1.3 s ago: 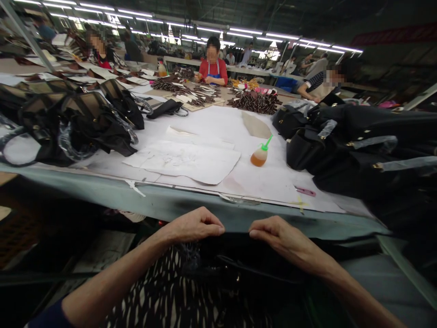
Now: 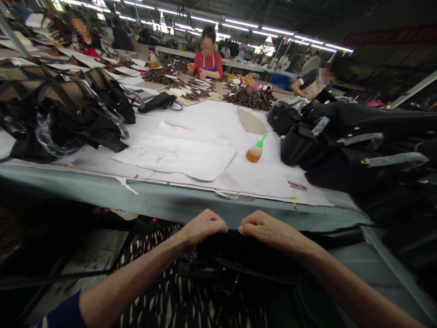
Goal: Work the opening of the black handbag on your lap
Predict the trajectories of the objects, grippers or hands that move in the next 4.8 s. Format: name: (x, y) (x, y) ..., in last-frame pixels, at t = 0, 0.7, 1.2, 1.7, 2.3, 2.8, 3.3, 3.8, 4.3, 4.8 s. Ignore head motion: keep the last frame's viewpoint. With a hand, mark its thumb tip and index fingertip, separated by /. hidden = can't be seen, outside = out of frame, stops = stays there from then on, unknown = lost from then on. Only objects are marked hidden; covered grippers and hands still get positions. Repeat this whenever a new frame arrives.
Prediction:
black handbag: (240, 266) (242, 272) (237, 272) (245, 270) (246, 262) (243, 259) (240, 253) (239, 250) stops
left hand: (226, 231)/(217, 237) (222, 235)/(227, 245) (210, 238)/(219, 243) (224, 239)/(227, 251) (236, 239)/(242, 242) (232, 234)/(237, 235) (233, 223)/(235, 228) (233, 221)/(233, 224) (233, 209)/(231, 226) (235, 221)/(232, 229)
right hand: (245, 232)/(255, 238) (252, 236)/(246, 245) (249, 236)/(244, 242) (250, 244)/(242, 245) (254, 238)/(244, 234) (252, 238)/(242, 232) (249, 229)/(238, 225) (245, 221)/(241, 225) (245, 221)/(243, 226) (244, 219)/(244, 226)

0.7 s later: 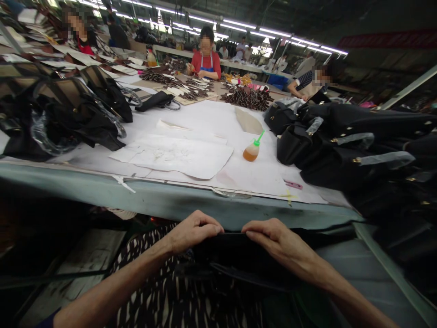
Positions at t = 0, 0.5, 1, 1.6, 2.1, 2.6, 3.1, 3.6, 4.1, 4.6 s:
black handbag: (239, 266) (233, 266) (241, 264) (243, 257) (240, 254) (237, 249) (236, 246) (236, 246) (237, 245) (237, 249)
left hand: (219, 230)/(224, 241) (207, 233)/(216, 238) (221, 235)/(225, 246) (233, 234)/(239, 238) (229, 230)/(234, 231) (230, 220)/(232, 225) (230, 218)/(230, 221) (230, 206)/(228, 222) (232, 217)/(229, 225) (232, 218)/(226, 225)
right hand: (249, 232)/(242, 240) (246, 231)/(241, 238) (246, 239)/(239, 240) (251, 234)/(241, 229) (248, 233)/(239, 228) (245, 225)/(235, 222) (242, 218)/(238, 222) (242, 217)/(240, 223) (241, 216)/(241, 222) (241, 220)/(239, 222)

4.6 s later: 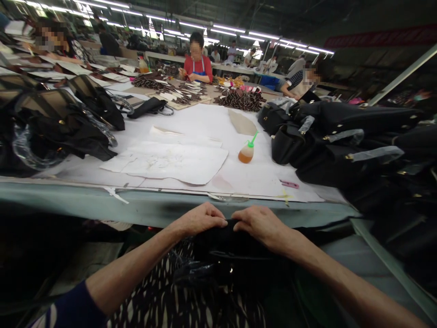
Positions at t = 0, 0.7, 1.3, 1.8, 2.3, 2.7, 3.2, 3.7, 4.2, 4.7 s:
black handbag: (234, 258) (232, 262) (230, 265) (230, 268) (231, 272) (228, 272) (226, 272) (226, 271) (227, 268) (227, 263)
left hand: (227, 226)/(221, 234) (205, 218)/(208, 228) (213, 236)/(216, 243) (213, 239)/(215, 243) (209, 244)/(214, 251) (206, 243)/(211, 251) (187, 230)/(198, 235) (200, 240)/(203, 250) (200, 243)/(206, 240) (197, 233)/(206, 232)
right hand: (237, 227)/(235, 228) (231, 229)/(240, 239) (228, 230)/(236, 239) (228, 235)/(220, 232) (230, 239)/(223, 240) (235, 247)/(218, 230) (214, 237)/(225, 246) (212, 239)/(223, 251) (219, 240)/(207, 239) (215, 232)/(209, 235)

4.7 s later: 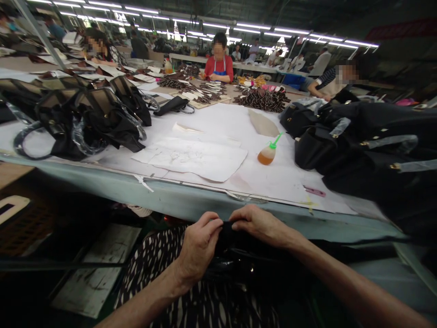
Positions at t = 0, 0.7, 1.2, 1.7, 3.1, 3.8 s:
black handbag: (247, 259) (247, 257) (246, 262) (246, 259) (245, 260) (260, 264)
left hand: (218, 226)/(227, 226) (221, 224)/(227, 224) (219, 228)/(224, 232) (217, 228)/(226, 224) (219, 225)/(222, 221) (226, 229)/(228, 241)
right hand: (235, 228)/(229, 229) (236, 226)/(231, 230) (234, 229)/(230, 234) (232, 226)/(230, 231) (231, 228)/(227, 234) (269, 226)/(258, 225)

